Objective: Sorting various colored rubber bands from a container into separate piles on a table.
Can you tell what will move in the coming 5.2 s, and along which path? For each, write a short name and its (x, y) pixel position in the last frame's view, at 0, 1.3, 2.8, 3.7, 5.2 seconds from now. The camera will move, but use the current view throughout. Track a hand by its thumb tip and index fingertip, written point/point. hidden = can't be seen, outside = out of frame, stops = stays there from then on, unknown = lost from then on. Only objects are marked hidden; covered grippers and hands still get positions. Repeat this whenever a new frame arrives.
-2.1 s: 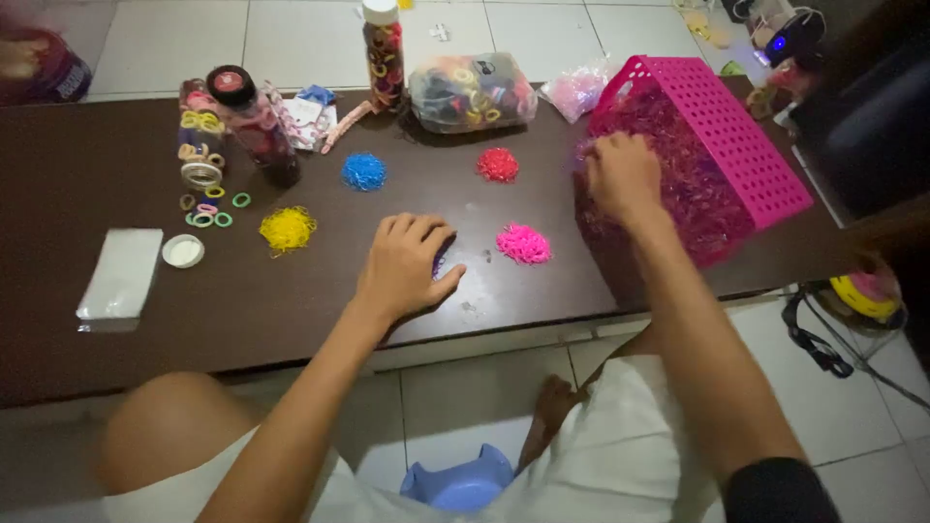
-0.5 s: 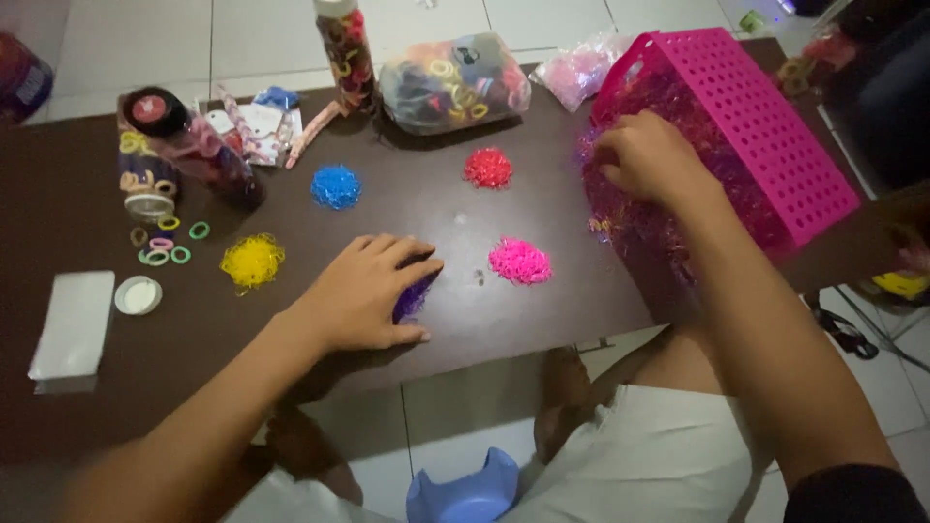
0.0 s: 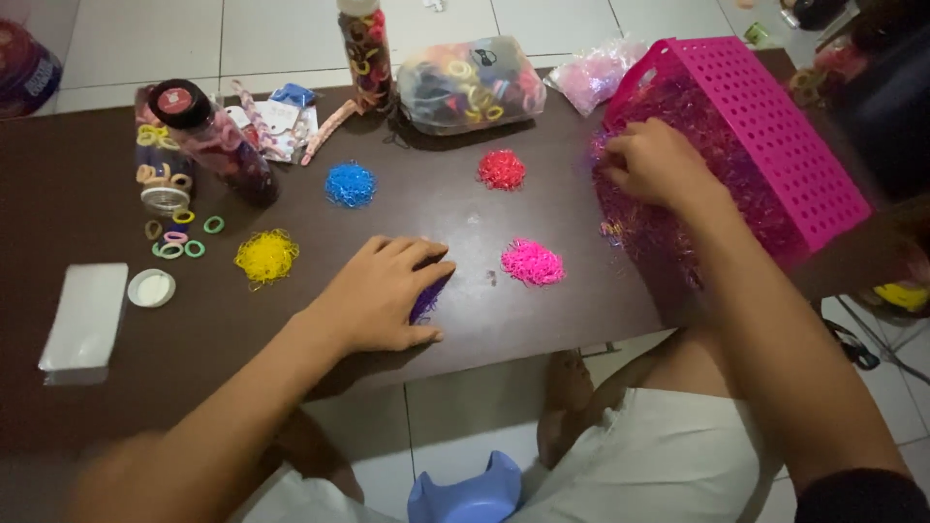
left hand: (441, 336)/(452, 270) (443, 336)/(454, 270) (492, 272)/(492, 273) (516, 290)/(519, 269) (435, 323)/(439, 260)
right hand: (610, 177)/(613, 163) (595, 192)/(589, 173) (502, 273)/(492, 268) (598, 195)/(591, 187) (594, 179)/(598, 168)

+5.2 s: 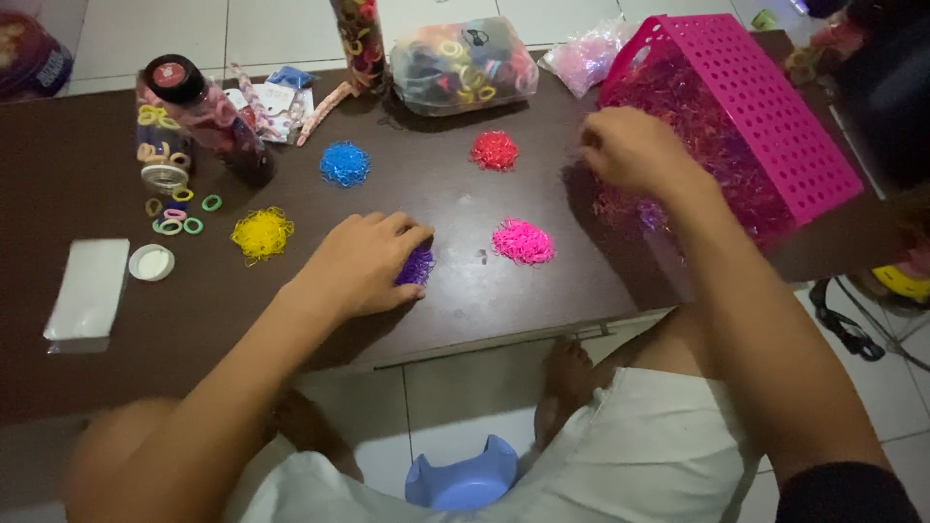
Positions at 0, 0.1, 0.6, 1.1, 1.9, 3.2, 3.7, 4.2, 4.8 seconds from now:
left hand: (424, 297)/(429, 236) (427, 311)/(430, 238) (421, 306)/(428, 239) (420, 307)/(427, 238) (433, 258)/(417, 193) (394, 254)/(383, 248) (372, 244)/(364, 234) (374, 242)/(369, 222) (450, 237)/(457, 245)
right hand: (586, 159)/(590, 148) (596, 156)/(600, 140) (569, 189)/(573, 170) (583, 153)/(588, 142) (557, 166)/(557, 158) (609, 150)/(604, 137) (598, 172)/(601, 156) (604, 161)/(600, 150) (465, 247)/(460, 235)

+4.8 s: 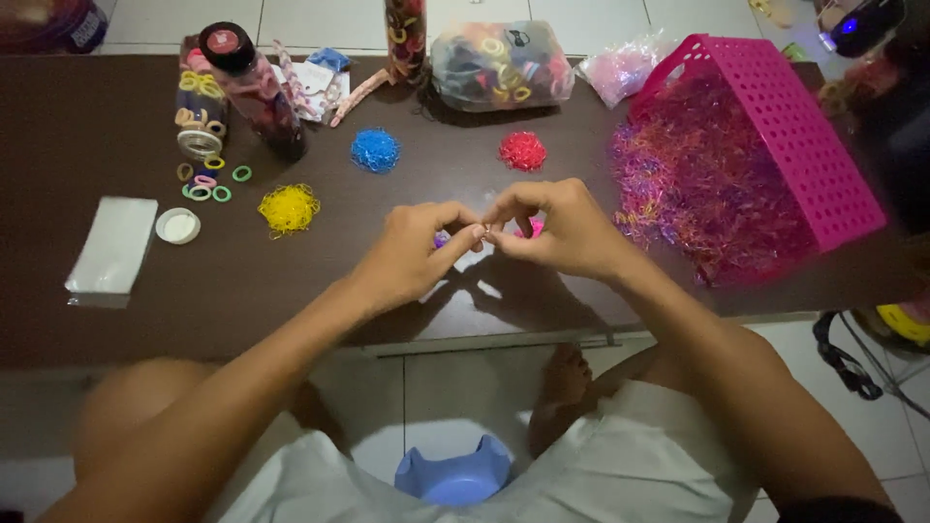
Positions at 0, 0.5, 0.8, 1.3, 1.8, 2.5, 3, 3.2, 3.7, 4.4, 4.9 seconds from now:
small yellow rubber band: (484, 231) (443, 205) (304, 189) hidden hidden hidden hidden hidden hidden hidden hidden
left hand: (479, 229)/(485, 237) (437, 207)/(436, 215) (293, 185)/(284, 185) (338, 196)/(328, 187) (352, 208)/(349, 197) (353, 209)/(352, 199) (351, 212)/(351, 198) (353, 211)/(354, 200) (351, 214)/(351, 201) (373, 216)/(370, 200) (462, 226)/(461, 211)
right hand: (492, 241)/(489, 227) (506, 224)/(499, 216) (611, 166)/(613, 154) (615, 179)/(614, 169) (586, 185)/(590, 173) (605, 190)/(609, 177) (602, 179)/(613, 170) (601, 186)/(607, 170) (607, 175)/(605, 167) (587, 174)/(600, 159) (546, 189)/(542, 179)

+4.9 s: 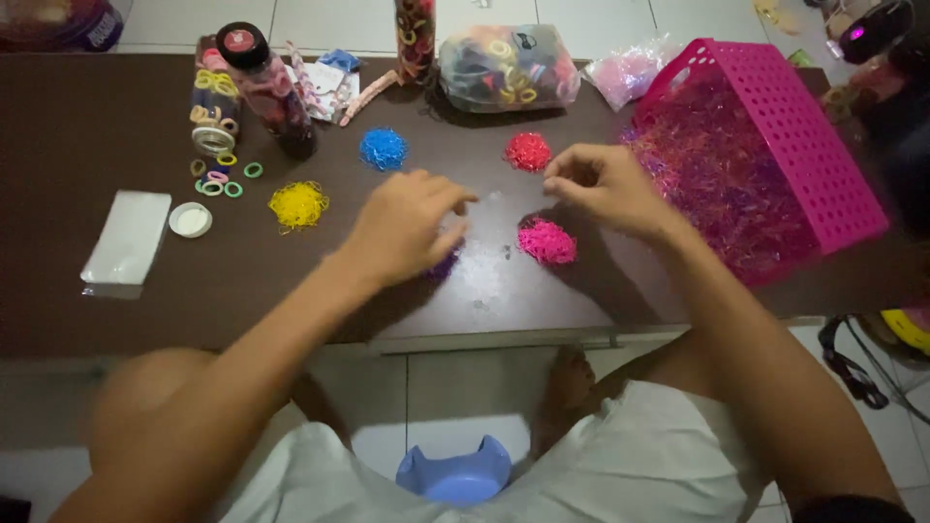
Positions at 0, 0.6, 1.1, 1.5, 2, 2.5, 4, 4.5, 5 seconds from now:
small blue rubber band: (546, 182) (491, 208) (483, 218) (379, 143) (378, 143) hidden hidden hidden hidden
left hand: (467, 225)/(466, 211) (492, 211)/(492, 211) (478, 218)/(482, 224) (375, 148)/(376, 146) (375, 147)/(372, 140) (446, 212)/(444, 215) (477, 275)/(460, 228) (457, 285)/(457, 229) (465, 283)/(461, 230)
right hand: (550, 191)/(546, 180) (495, 225)/(497, 205) (489, 223)/(492, 207) (581, 174)/(575, 160) (644, 146)/(634, 142) (605, 201)/(601, 182) (649, 141)/(638, 130) (634, 144)/(633, 133) (621, 141)/(630, 134)

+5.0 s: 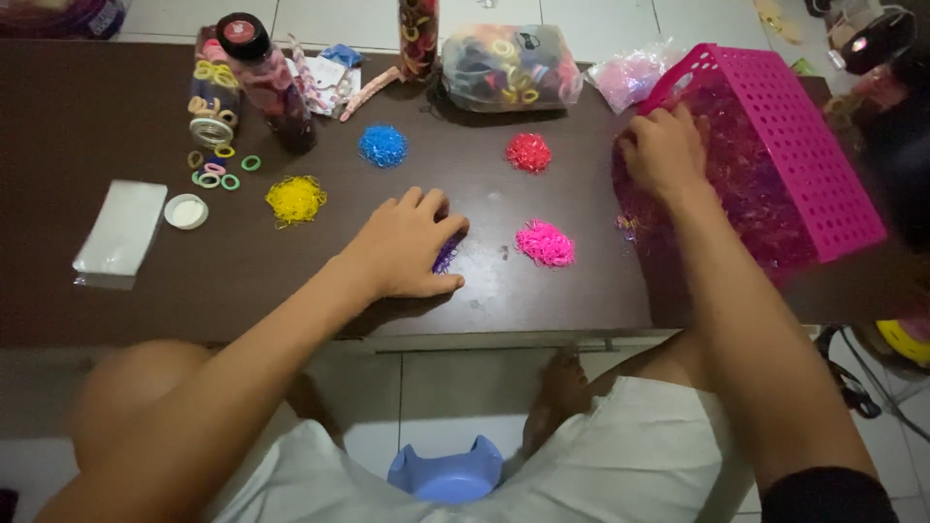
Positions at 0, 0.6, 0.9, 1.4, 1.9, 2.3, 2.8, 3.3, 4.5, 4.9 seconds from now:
right hand: (621, 143)/(631, 135) (636, 150)/(633, 139) (634, 149)/(634, 141) (622, 151)/(626, 145) (627, 143)/(634, 133) (604, 175)/(611, 163) (642, 139)/(640, 135) (638, 142)/(624, 141) (606, 140)/(598, 134) (585, 152)/(591, 149)

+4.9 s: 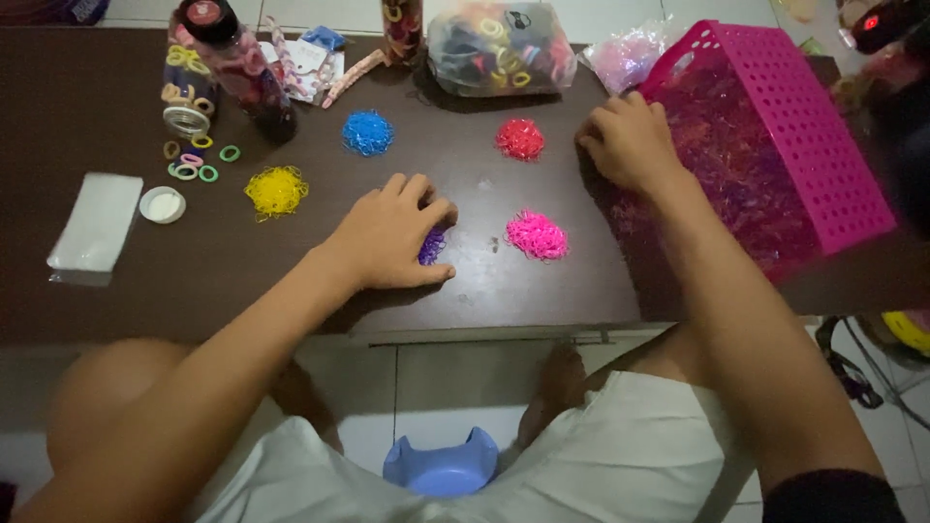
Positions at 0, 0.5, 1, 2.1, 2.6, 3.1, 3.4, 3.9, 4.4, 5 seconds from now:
right hand: (582, 138)/(588, 135) (547, 135)/(543, 127) (566, 135)/(565, 126) (641, 114)/(617, 115) (614, 161)/(621, 148) (609, 154)/(624, 145) (588, 151)/(590, 147) (571, 181)/(580, 169) (580, 169)/(583, 160) (573, 179)/(589, 167)

